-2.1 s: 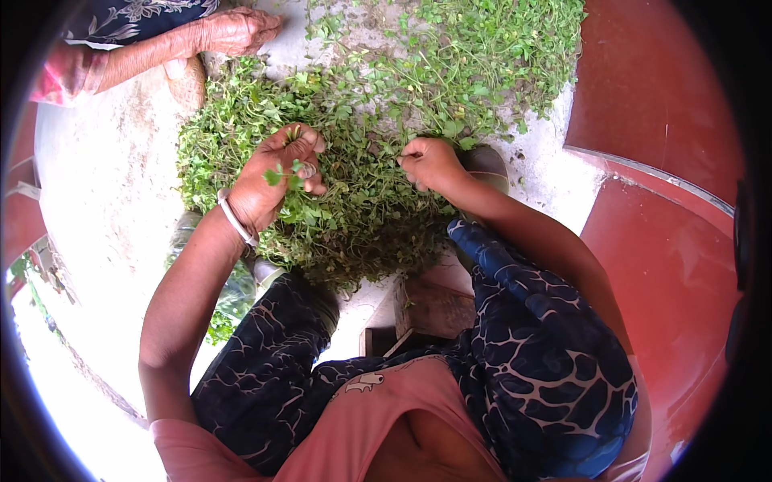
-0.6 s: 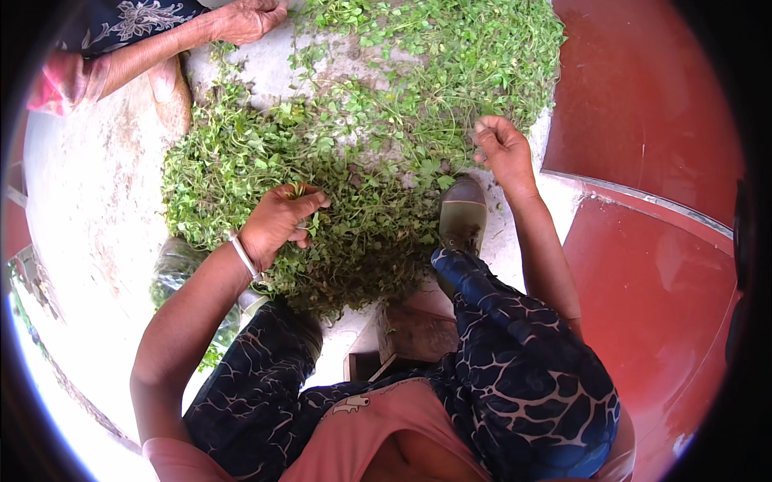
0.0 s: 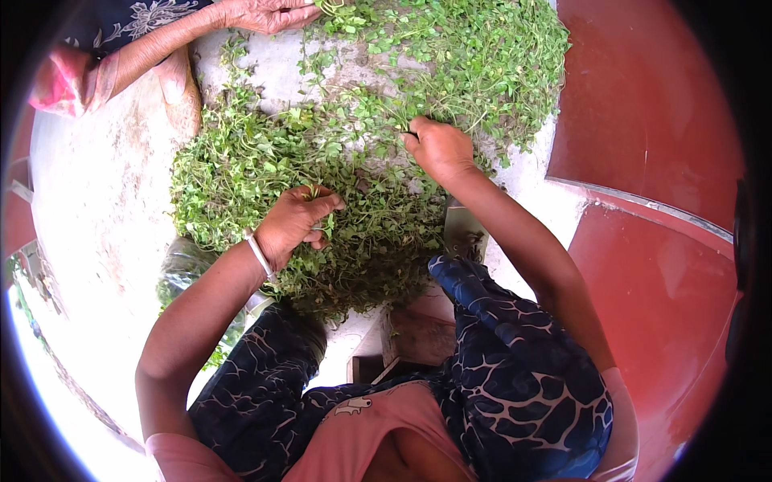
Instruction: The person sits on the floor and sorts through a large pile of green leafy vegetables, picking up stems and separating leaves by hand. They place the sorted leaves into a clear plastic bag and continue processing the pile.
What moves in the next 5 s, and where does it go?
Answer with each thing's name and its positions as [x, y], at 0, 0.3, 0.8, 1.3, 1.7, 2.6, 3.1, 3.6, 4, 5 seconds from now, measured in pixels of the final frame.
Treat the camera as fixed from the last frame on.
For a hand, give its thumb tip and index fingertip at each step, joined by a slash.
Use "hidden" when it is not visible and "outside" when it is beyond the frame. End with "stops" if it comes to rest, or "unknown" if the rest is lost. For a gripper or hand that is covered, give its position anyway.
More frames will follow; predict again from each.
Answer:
bunch of leafy green stems: [320, 212] [316, 214] [317, 216] [317, 217] [322, 211] [364, 232] [306, 196] [308, 190] [323, 209] [329, 208]
thin green sprig: hidden hidden [403, 125] [404, 132] [405, 142] [375, 186] hidden hidden hidden hidden
left hand: [338, 198]/[339, 201] [335, 199]/[336, 204] [336, 202]/[335, 207] [331, 203]/[332, 206] [342, 190]/[341, 184] [353, 225]/[372, 203] [325, 180]/[325, 185] [325, 172]/[323, 182] [346, 206]/[341, 203] [357, 180]/[360, 186]
right hand: [411, 137]/[422, 135] [408, 133]/[415, 130] [412, 138]/[422, 133] [410, 150]/[417, 149] [420, 170]/[425, 166] [401, 219]/[406, 214] [408, 213]/[412, 203] [444, 147]/[453, 147] [413, 230]/[414, 217] [421, 137]/[415, 139]

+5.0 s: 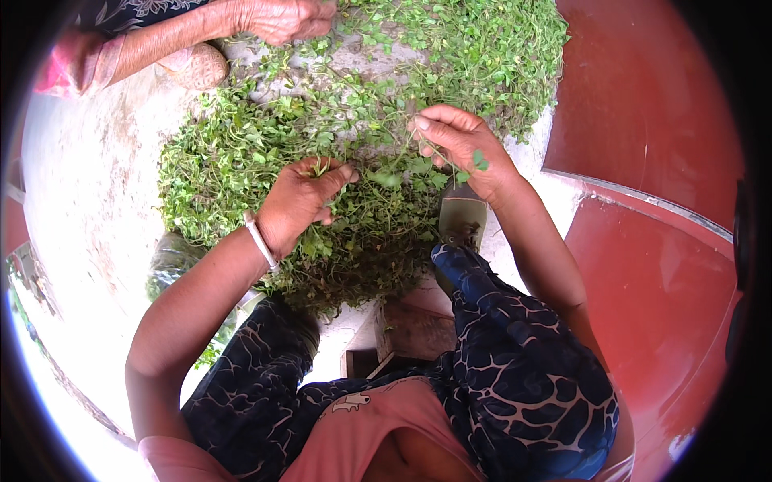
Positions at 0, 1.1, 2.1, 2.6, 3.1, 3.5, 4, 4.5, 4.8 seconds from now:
bunch of leafy green stems: [321, 199] [349, 205] [264, 161] [336, 215] [379, 263] [369, 242] [346, 216] [374, 238] [367, 236]
leafy green sprig: [444, 157] [365, 189] hidden hidden hidden hidden hidden hidden hidden
leafy green sprig: hidden hidden [432, 161] [382, 207] hidden hidden hidden hidden hidden
leafy green sprig: hidden hidden hidden hidden hidden hidden [420, 188] [395, 243] [385, 231]
left hand: [350, 170]/[353, 176] [365, 195]/[363, 189] [286, 128]/[284, 145] [362, 196]/[370, 193] [393, 264]/[382, 260] [388, 253]/[374, 247] [367, 180]/[379, 191] [391, 212]/[400, 211] [380, 204]/[390, 213]
right hand: [418, 125]/[412, 127] [376, 190]/[375, 189] [446, 176]/[451, 176] [414, 230]/[416, 225] [445, 186]/[452, 189] [458, 157]/[464, 160] [451, 162]/[447, 170] [398, 233]/[398, 233] [405, 223]/[405, 218]

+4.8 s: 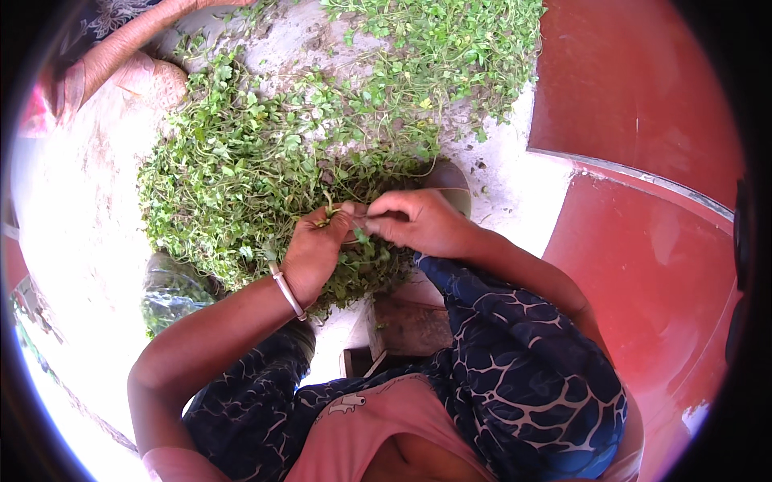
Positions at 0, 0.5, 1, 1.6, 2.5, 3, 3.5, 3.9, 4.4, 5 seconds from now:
bunch of leafy green stems: [343, 239] [338, 245] [342, 233] [371, 255] [347, 248] [297, 250] [290, 251] [292, 249] [297, 247] [332, 253]
curved leafy green sprig: hidden [418, 143] [393, 202] [394, 213] [370, 218] hidden hidden hidden hidden hidden
broad-leaved green sprig: hidden hidden hidden hidden hidden hidden hidden [382, 122] [459, 108] [414, 158]
left hand: [352, 205]/[365, 212] [360, 229]/[360, 227] [357, 194]/[373, 195] [382, 233]/[386, 235] [354, 221]/[359, 230] [310, 197]/[314, 209] [298, 205]/[300, 208] [301, 202]/[303, 206] [303, 196]/[307, 204] [359, 196]/[362, 196]
right hand: [380, 221]/[381, 216] [423, 159]/[427, 159] [415, 185]/[411, 183] [399, 207]/[395, 204] [390, 243]/[387, 240] [392, 154]/[389, 141] [389, 134]/[388, 132] [397, 129]/[400, 126] [476, 119]/[469, 93] [424, 167]/[416, 142]

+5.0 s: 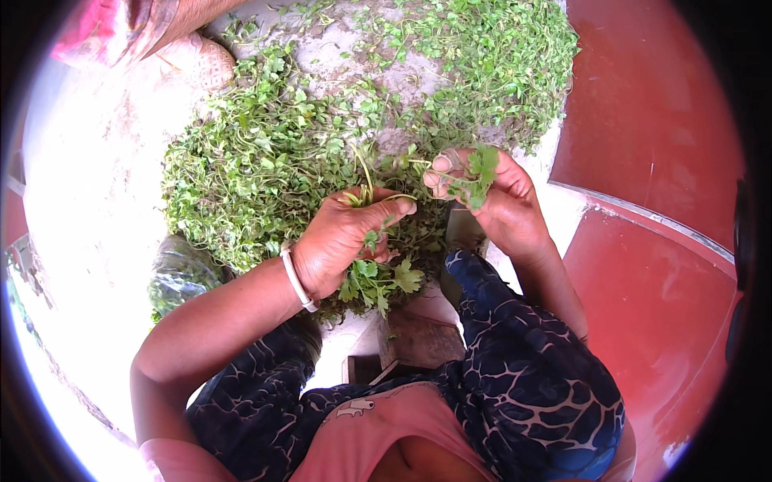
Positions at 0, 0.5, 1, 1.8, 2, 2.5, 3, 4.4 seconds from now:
bunch of leafy green stems: [373, 258] [376, 258] [364, 269] [323, 245] [331, 248] [344, 253] [355, 235] [349, 258]
broad-leaved green sprig: [463, 178] [406, 219] [396, 229] hidden hidden hidden hidden hidden
thin green sprig: hidden hidden hidden [441, 182] [441, 177] [388, 212] [402, 198] hidden
left hand: [408, 206]/[407, 207] [407, 201]/[407, 205] [392, 237]/[392, 225] [354, 198]/[350, 196] [362, 202]/[357, 199] [373, 206]/[368, 203] [368, 185]/[373, 190] [365, 224]/[362, 227]
right hand: [471, 188]/[467, 164] [434, 233]/[425, 226] [426, 208]/[409, 179] [453, 170]/[443, 172] [447, 171]/[439, 164] [407, 205]/[404, 204] [434, 198]/[425, 203] [426, 260]/[424, 250]

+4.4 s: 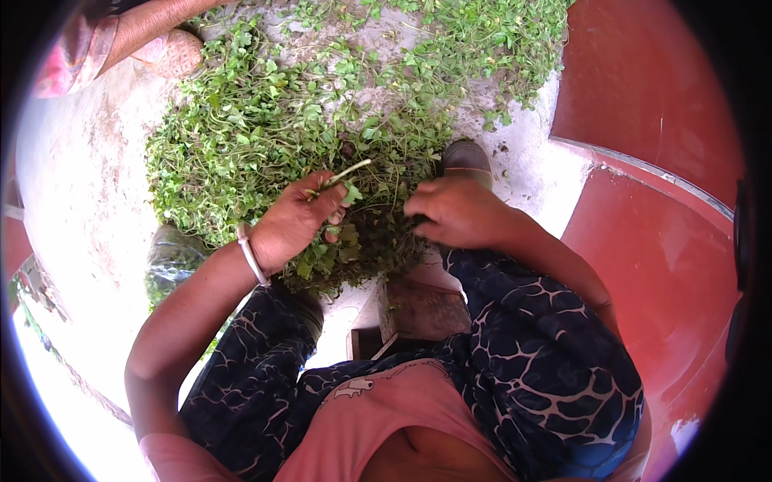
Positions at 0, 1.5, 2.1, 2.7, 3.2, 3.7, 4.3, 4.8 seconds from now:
bunch of leafy green stems: [333, 229] [358, 219] [334, 217] [331, 222] [321, 219] [330, 223] [331, 220] [339, 187]
long-stemmed green sprig: hidden hidden hidden hidden hidden [434, 114] [430, 91] [412, 79]
left hand: [346, 191]/[346, 194] [362, 215]/[363, 198] [355, 201]/[350, 192] [356, 210]/[351, 194] [340, 199]/[335, 193] [352, 203]/[347, 202] [360, 197]/[350, 189] [370, 145]/[380, 157]
right hand: [418, 226]/[416, 215] [401, 235]/[396, 229] [393, 191]/[386, 179] [430, 126]/[433, 113] [428, 198]/[423, 189] [441, 113]/[445, 113] [443, 79]/[442, 86] [475, 79]/[461, 71]

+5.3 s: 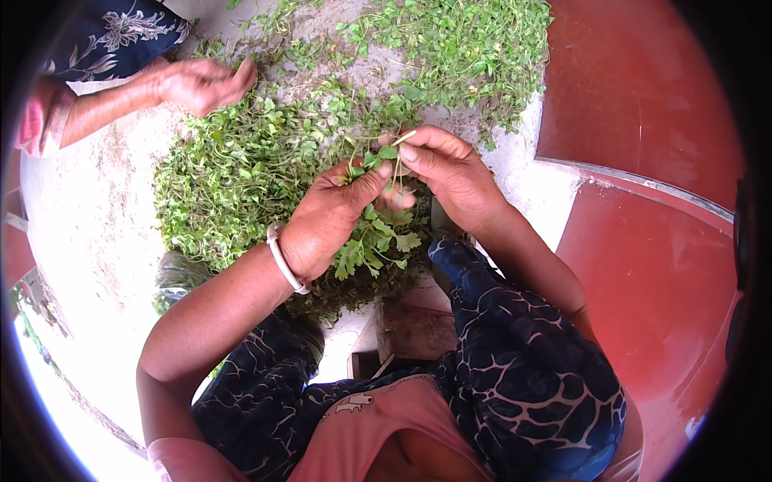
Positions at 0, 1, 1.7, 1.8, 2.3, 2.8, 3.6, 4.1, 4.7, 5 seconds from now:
bunch of leafy green stems: [374, 227] [305, 255] [310, 257] [311, 257] [316, 245] stops
pale-stemmed green sprig: hidden hidden hidden hidden hidden hidden hidden hidden [455, 85] [474, 113]
left hand: [390, 170]/[399, 168] [330, 196]/[328, 212] [328, 199]/[336, 211] [327, 194]/[337, 211] [329, 187]/[334, 203] [323, 192]/[329, 205] [332, 198]/[335, 211] [328, 203]/[332, 212] [326, 199]/[329, 205] [329, 198]/[333, 205]
right hand: [410, 152]/[397, 146] [394, 179]/[396, 165] [392, 169]/[384, 152] [399, 153]/[389, 144] [395, 183]/[388, 159] [409, 180]/[404, 163] [419, 149]/[432, 149] [437, 99]/[423, 85] [479, 90]/[468, 80] [487, 118]/[473, 109]

